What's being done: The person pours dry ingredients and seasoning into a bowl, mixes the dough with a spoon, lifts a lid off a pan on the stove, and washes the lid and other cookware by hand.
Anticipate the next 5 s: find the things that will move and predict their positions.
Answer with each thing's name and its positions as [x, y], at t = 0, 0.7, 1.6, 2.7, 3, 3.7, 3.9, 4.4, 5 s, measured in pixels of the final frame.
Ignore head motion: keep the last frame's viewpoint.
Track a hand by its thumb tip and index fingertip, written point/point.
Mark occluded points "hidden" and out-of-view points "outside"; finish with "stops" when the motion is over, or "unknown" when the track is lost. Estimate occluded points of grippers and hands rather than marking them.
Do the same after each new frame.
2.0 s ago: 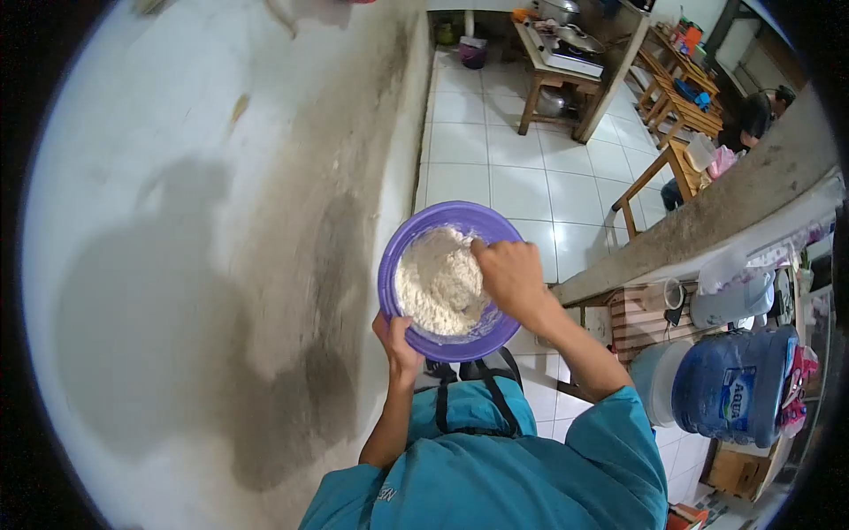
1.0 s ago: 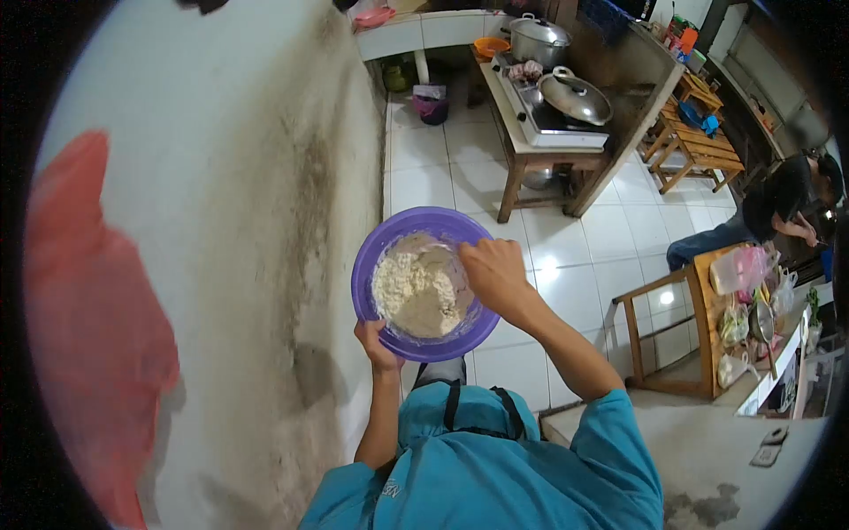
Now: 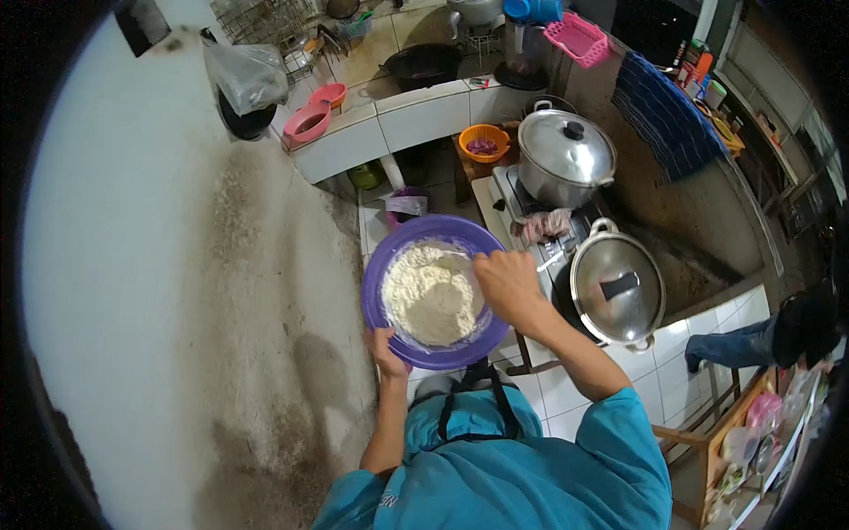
purple mixing bowl with dough: [439, 291] [421, 121] [429, 88] [435, 84] stops
metal spoon: [459, 258] [442, 134] [438, 84] [436, 90] [435, 88] [444, 85] [434, 88] [449, 79] [443, 85]
left hand: [388, 327]/[393, 310] [382, 121]/[389, 120] [400, 87]/[403, 89] [408, 80]/[408, 77] stops
right hand: [489, 278]/[487, 278] [450, 122]/[451, 125] [443, 75]/[444, 77] [443, 80]/[444, 83] [443, 73]/[444, 74] [448, 77]/[448, 77] [437, 85]/[436, 85] [451, 74]/[452, 76] [447, 78]/[449, 80]

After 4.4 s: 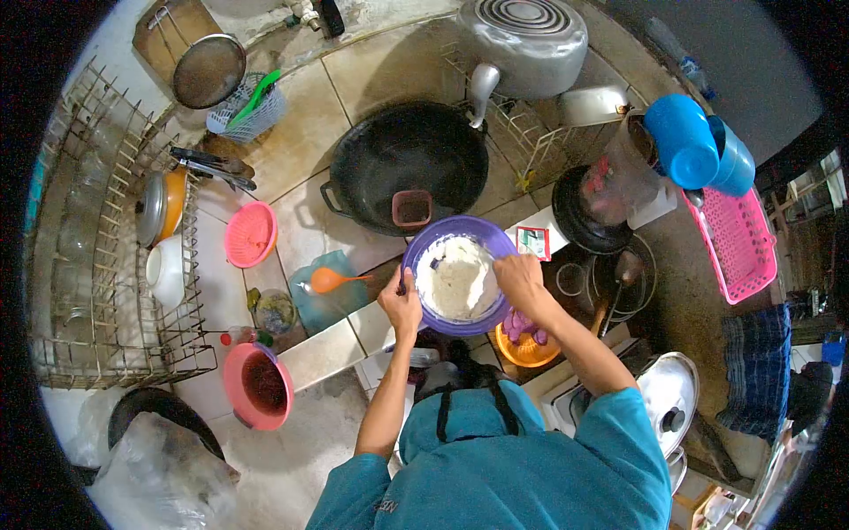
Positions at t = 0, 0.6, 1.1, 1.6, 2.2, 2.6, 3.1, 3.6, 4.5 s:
metal spoon: [488, 261] [479, 284] [502, 293] [502, 293] hidden hidden hidden hidden hidden
glass lid with black handle: [677, 468] [677, 468] [677, 468] [677, 468] [677, 468] [677, 468] [649, 489] [649, 487] [676, 501]
left hand: [410, 270]/[402, 267] [404, 286]/[392, 273] [402, 346]/[397, 326] [511, 425]/[508, 425] [589, 478]/[591, 466] [603, 512]/[606, 502] [583, 521]/[583, 514] [585, 515]/[584, 510] [552, 504]/[552, 499]
right hand: [502, 276]/[502, 275] [497, 292]/[499, 291] [521, 311]/[535, 297] [553, 461]/[563, 456] outside [639, 525]/[644, 526] [643, 512]/[645, 513] [644, 509]/[646, 511] outside

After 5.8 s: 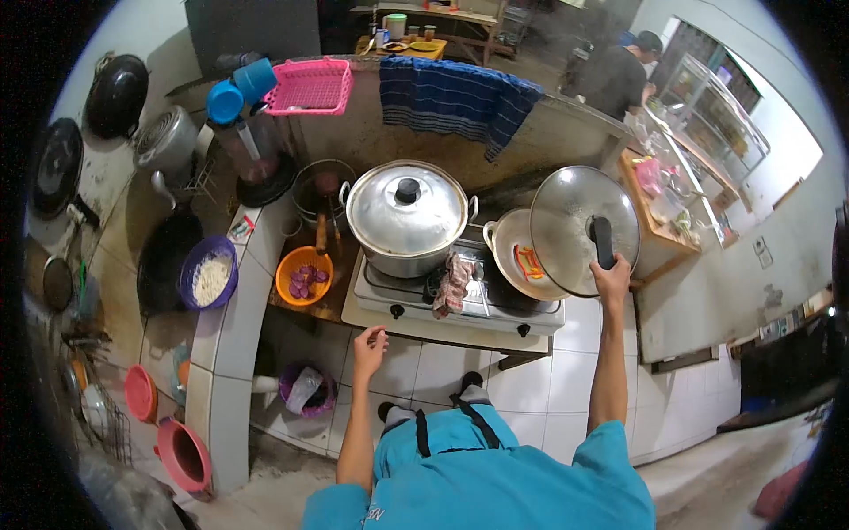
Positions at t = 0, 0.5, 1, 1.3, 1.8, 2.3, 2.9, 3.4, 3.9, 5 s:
glass lid with black handle: [584, 231] [608, 202] [590, 210] [575, 213] [566, 216] [573, 205] [599, 163] [598, 180] [601, 172] [211, 119]
right hand: [595, 263]/[607, 263] [607, 239]/[618, 244] [588, 243]/[599, 249] [575, 251]/[588, 252] [566, 259]/[577, 260] [574, 248]/[584, 252] [597, 202]/[608, 205] [595, 221]/[606, 222] [597, 214]/[610, 216] [212, 161]/[215, 146]

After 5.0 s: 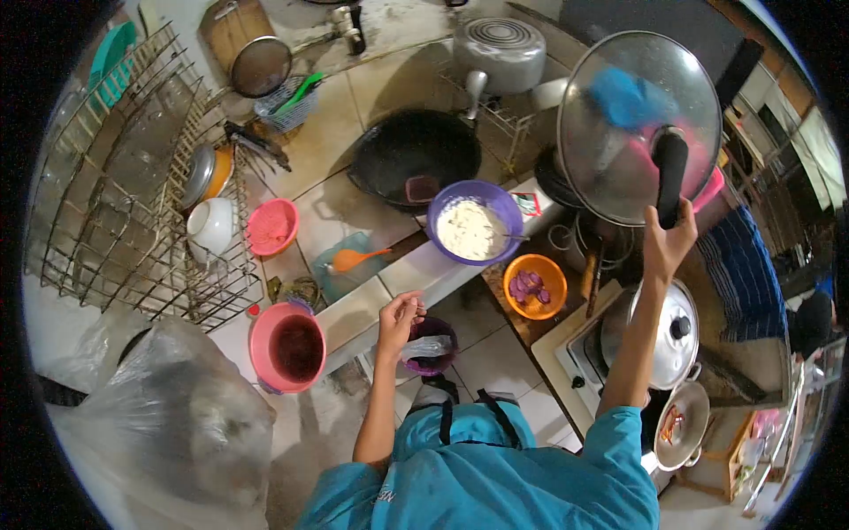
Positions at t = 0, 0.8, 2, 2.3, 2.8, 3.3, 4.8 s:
glass lid with black handle: [639, 129] [347, 122] [343, 181] [351, 180] [340, 185] [333, 202] [319, 224]
small translucent red plastic scoop: [422, 188] [422, 188] [422, 188] [422, 188] [422, 188] [422, 187] [352, 159]
left hand: [414, 300]/[421, 295] [355, 269]/[364, 265] [359, 210]/[369, 200] [365, 205]/[371, 201] [360, 205]/[362, 205] [345, 218]/[352, 218] [340, 231]/[342, 236]
right hand: [653, 205]/[666, 197] [373, 164]/[379, 159] [365, 199]/[362, 204] [367, 197]/[366, 200] [427, 188]/[435, 197] [432, 175]/[439, 172] [363, 152]/[361, 143]

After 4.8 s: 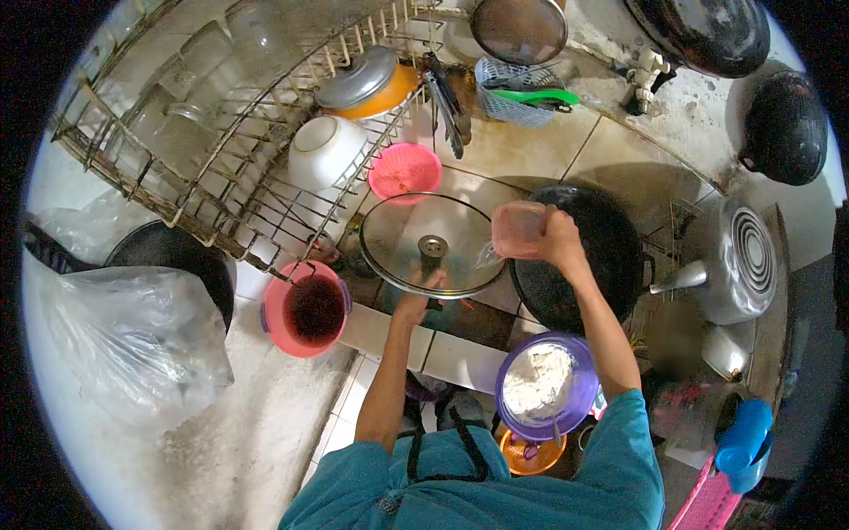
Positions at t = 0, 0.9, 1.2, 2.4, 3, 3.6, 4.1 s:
glass lid with black handle: [432, 245] [434, 237] [434, 230] [424, 250] [427, 249] [456, 228] [473, 228]
small translucent red plastic scoop: [520, 229] [572, 201] [599, 296] [542, 231] [566, 231] [599, 293] [603, 286]
left hand: [443, 273]/[441, 277] [440, 267]/[444, 274] [442, 260]/[443, 266] [424, 280]/[430, 282] [424, 279]/[429, 280] [448, 260]/[457, 262] [467, 264]/[470, 271]
right hand: [537, 231]/[545, 219] [588, 213]/[599, 199] [608, 295]/[619, 285] [556, 237]/[566, 232] [571, 243]/[590, 224] [590, 293]/[593, 289] [482, 276]/[475, 291]

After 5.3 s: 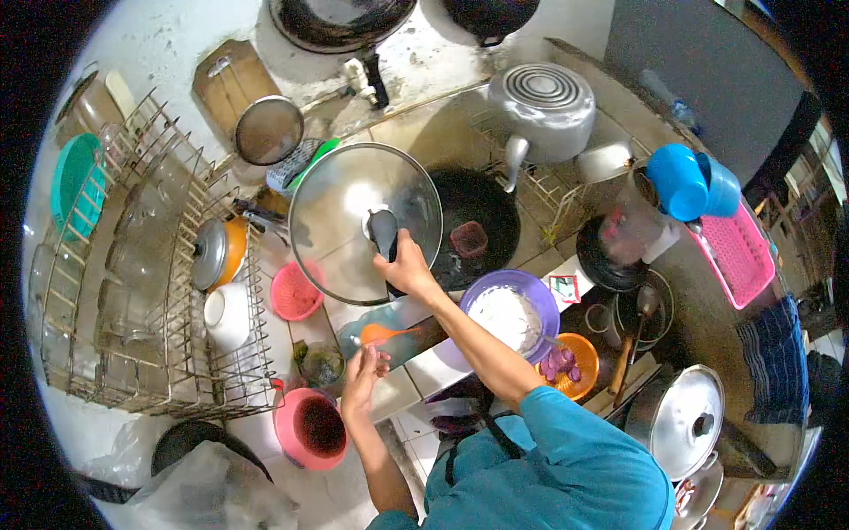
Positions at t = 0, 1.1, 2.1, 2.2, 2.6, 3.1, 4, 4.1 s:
glass lid with black handle: [365, 223] [586, 56] [586, 95] [587, 95] [586, 102] [566, 126] stops
large aluminium kettle: [543, 111] [544, 108] [532, 106] [529, 105] stops
left hand: [370, 347]/[382, 345] [518, 170]/[505, 145] [511, 137]/[501, 116] [510, 137]/[499, 115] [510, 135]/[498, 117] stops
right hand: [376, 257]/[395, 243] [606, 103]/[623, 101] [594, 130]/[609, 129] [594, 127]/[608, 128] [595, 125]/[598, 138] [575, 138]/[574, 150] [556, 161]/[561, 171] [554, 162]/[558, 171]

